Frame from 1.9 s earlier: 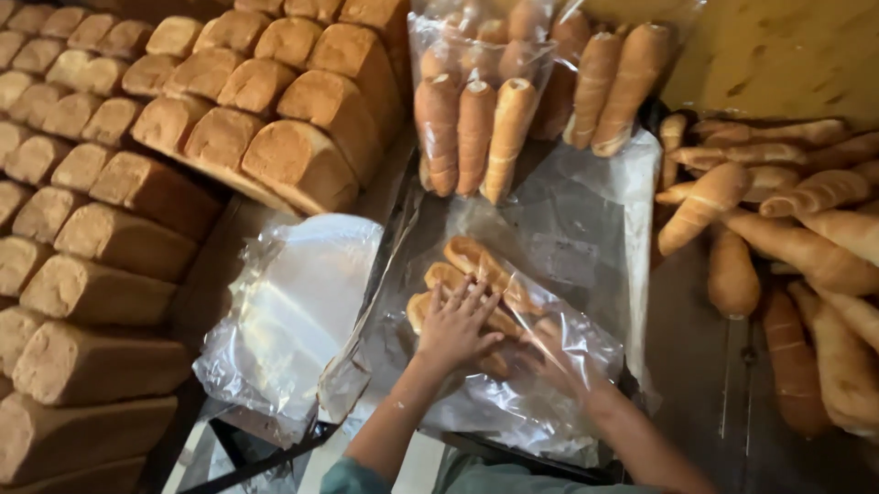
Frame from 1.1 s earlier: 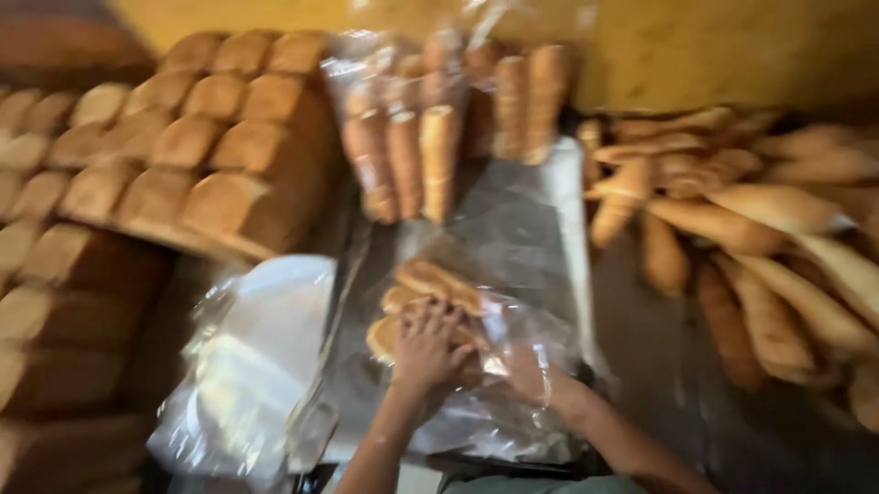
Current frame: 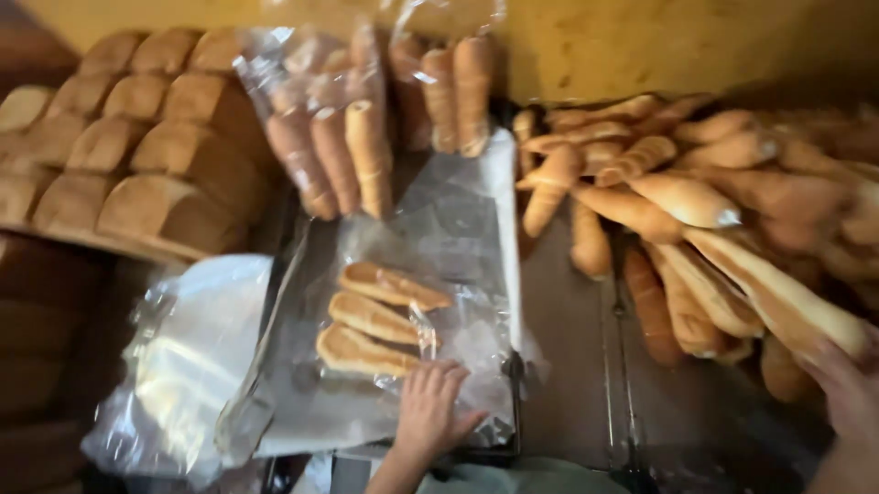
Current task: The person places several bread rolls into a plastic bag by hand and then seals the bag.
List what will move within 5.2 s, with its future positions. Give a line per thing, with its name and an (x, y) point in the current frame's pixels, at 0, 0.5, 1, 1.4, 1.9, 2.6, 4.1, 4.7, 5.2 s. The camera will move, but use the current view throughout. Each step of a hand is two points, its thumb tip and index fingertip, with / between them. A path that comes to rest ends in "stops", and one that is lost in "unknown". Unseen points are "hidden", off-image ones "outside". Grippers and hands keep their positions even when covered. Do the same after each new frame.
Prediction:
clear plastic bag: (405, 329) (399, 328) (398, 327) (392, 324) (392, 334) (354, 329) (376, 336) (398, 339) (386, 341)
tapered bread roll: (776, 295) (702, 362) (558, 389) (554, 371) (422, 373) (389, 357) (372, 350) (390, 356) (381, 363)
tapered bread roll: (707, 288) (707, 288) (707, 288) (707, 288) (707, 288) (707, 288) (707, 288) (708, 289) (679, 360)
left hand: (479, 409)/(462, 367) (486, 409)/(480, 401) (447, 374)/(442, 367) (451, 390)/(445, 383) (448, 402)/(439, 393) (434, 409)/(424, 394) (356, 340)/(360, 332) (367, 370)/(378, 343) (372, 370)/(377, 347)
right hand: (816, 340)/(830, 325) (762, 409)/(762, 378) (613, 421)/(613, 374) (602, 404)/(610, 360) (470, 398)/(472, 359) (440, 381)/(431, 342) (463, 350)/(473, 304) (717, 336)/(737, 297) (751, 383)/(732, 372)

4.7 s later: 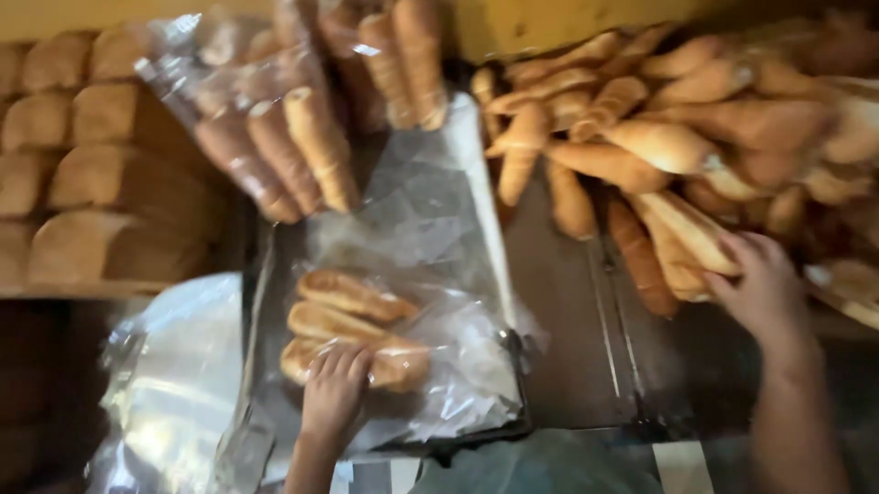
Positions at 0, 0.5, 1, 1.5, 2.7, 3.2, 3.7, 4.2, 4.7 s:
tapered bread roll: (382, 364) (374, 375) stops
tapered bread roll: (689, 231) (671, 301) (511, 331) (426, 327) (370, 332) (365, 329) (352, 333) (332, 330) (335, 331)
tapered bread roll: (672, 254) (672, 254) (672, 254) (672, 254) (672, 254) (672, 254) (672, 254) (672, 257) (698, 317)
left hand: (362, 381)/(368, 352) (367, 381)/(367, 357) (368, 382)/(369, 355) (367, 382)/(369, 345) (400, 386)/(369, 329) (402, 361)/(372, 314) (393, 362)/(368, 314) stops
right hand: (705, 275)/(719, 233) (741, 312)/(721, 304) (564, 336)/(554, 329) (483, 325)/(471, 325) (419, 318)/(411, 327) (438, 320)/(426, 316) (513, 347)/(501, 323) (661, 295)/(705, 270) (760, 347)/(764, 318)

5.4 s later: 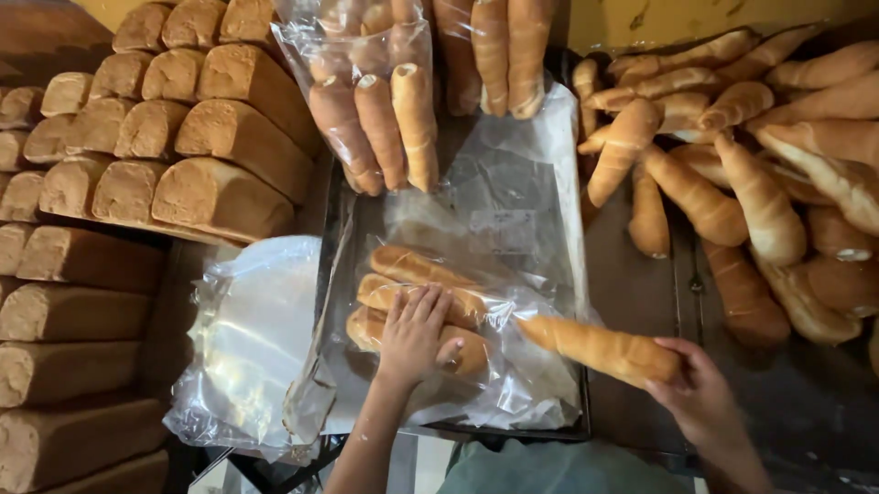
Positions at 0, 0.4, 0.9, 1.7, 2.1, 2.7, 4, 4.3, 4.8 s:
clear plastic bag: (450, 322) (445, 318) (446, 318) (434, 316) (425, 319) (419, 310) (440, 298) stops
tapered bread roll: (437, 344) (435, 344) (438, 343) (409, 344) (409, 344) (409, 344) (433, 321) stops
tapered bread roll: (423, 301) (425, 301) (424, 300) (391, 307) (391, 307) (391, 307) (423, 294) stops
tapered bread roll: (602, 349) (544, 307) (511, 284) (496, 284) (447, 275) (417, 274) (433, 257) stops
left hand: (464, 338)/(445, 290) (463, 340)/(442, 291) (461, 340)/(440, 287) (522, 265)/(520, 265) (515, 254)/(511, 260) (515, 255)/(507, 264) (440, 267)/(429, 237) stops
right hand: (653, 382)/(657, 344) (572, 343)/(587, 308) (539, 315)/(561, 281) (533, 301)/(543, 274) (508, 297)/(517, 269) (487, 283)/(486, 272) (478, 313)/(466, 297) (476, 319)/(463, 304) (478, 321)/(460, 303)

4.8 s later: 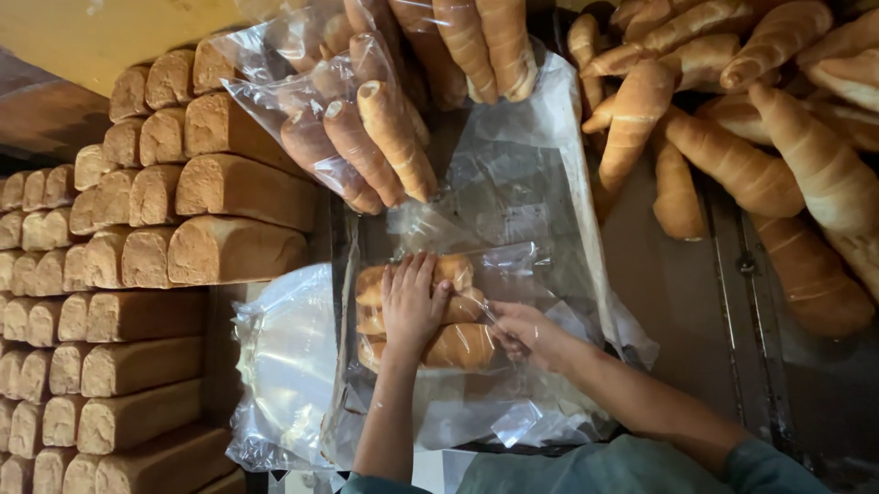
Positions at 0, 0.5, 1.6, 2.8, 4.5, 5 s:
clear plastic bag: (453, 310) (452, 311) (450, 314) (451, 314) (470, 156) (456, 7)
tapered bread roll: (442, 347) (444, 348) (441, 351) (446, 342) (526, 156) (508, 21)
tapered bread roll: (442, 310) (443, 310) (445, 313) (444, 300) (471, 180) (471, 66)
tapered bread roll: (439, 274) (443, 274) (443, 276) (437, 260) (428, 201) (444, 99)
left hand: (446, 281)/(429, 252) (446, 283)/(430, 254) (449, 285)/(432, 256) (453, 277)/(435, 250) (361, 57)/(404, 68) outside
right hand: (495, 330)/(474, 312) (501, 322)/(485, 298) (487, 299)/(477, 282) (640, 347)/(623, 336) (647, 339)/(659, 333) unknown

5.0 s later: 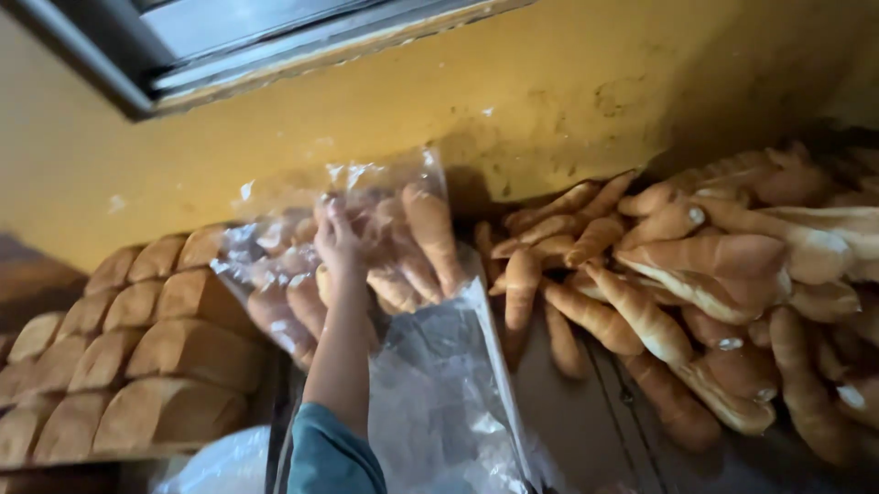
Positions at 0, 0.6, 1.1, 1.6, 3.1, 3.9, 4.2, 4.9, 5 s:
clear plastic bag: (398, 226) (395, 233) (391, 246) stops
tapered bread roll: (433, 236) (430, 255) (424, 252) stops
clear plastic bag: hidden hidden (439, 439) (420, 468) (411, 437) (412, 473) (424, 468) (424, 488) (424, 490)
left hand: (333, 205)/(346, 201) (351, 203)/(332, 197) outside/(476, 464) outside (471, 490)/(468, 483) outside outside outside outside

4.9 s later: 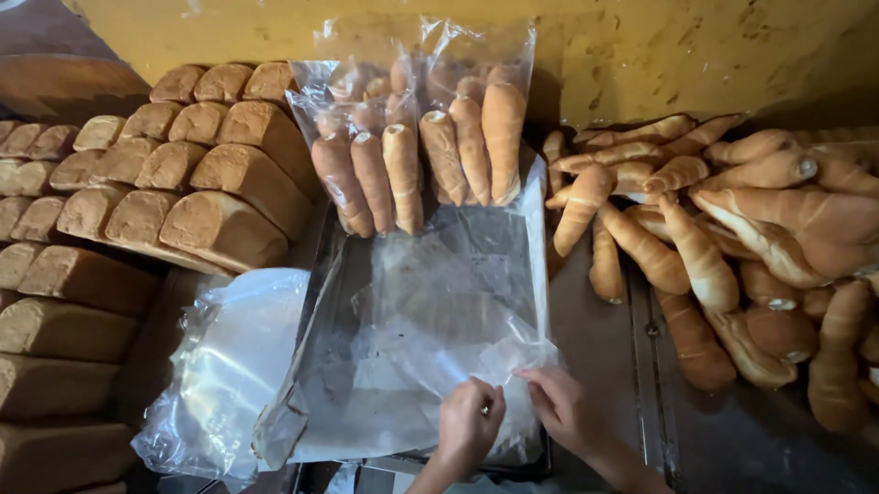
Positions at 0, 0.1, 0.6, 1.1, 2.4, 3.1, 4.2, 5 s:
clear plastic bag: (460, 350) (459, 352) (450, 350) (442, 364) (444, 327) (451, 332) (430, 332) (430, 335)
dark tapered bread roll: (695, 339) (695, 339) (695, 339) (695, 339) (695, 339) (680, 330) (555, 413) (440, 327)
left hand: (500, 391)/(487, 399) (507, 404)/(496, 406) (516, 440)/(509, 430) (511, 461)/(506, 454) (434, 387)/(434, 385) (471, 396)/(453, 384) (467, 371)/(463, 355) (462, 401)/(465, 379)
right hand: (528, 392)/(520, 377) (518, 381)/(505, 362) (491, 324)/(509, 294) (457, 333)/(461, 303) (580, 368)/(591, 366) (661, 373)/(714, 348) (537, 415)/(517, 357) (478, 399)/(463, 360)

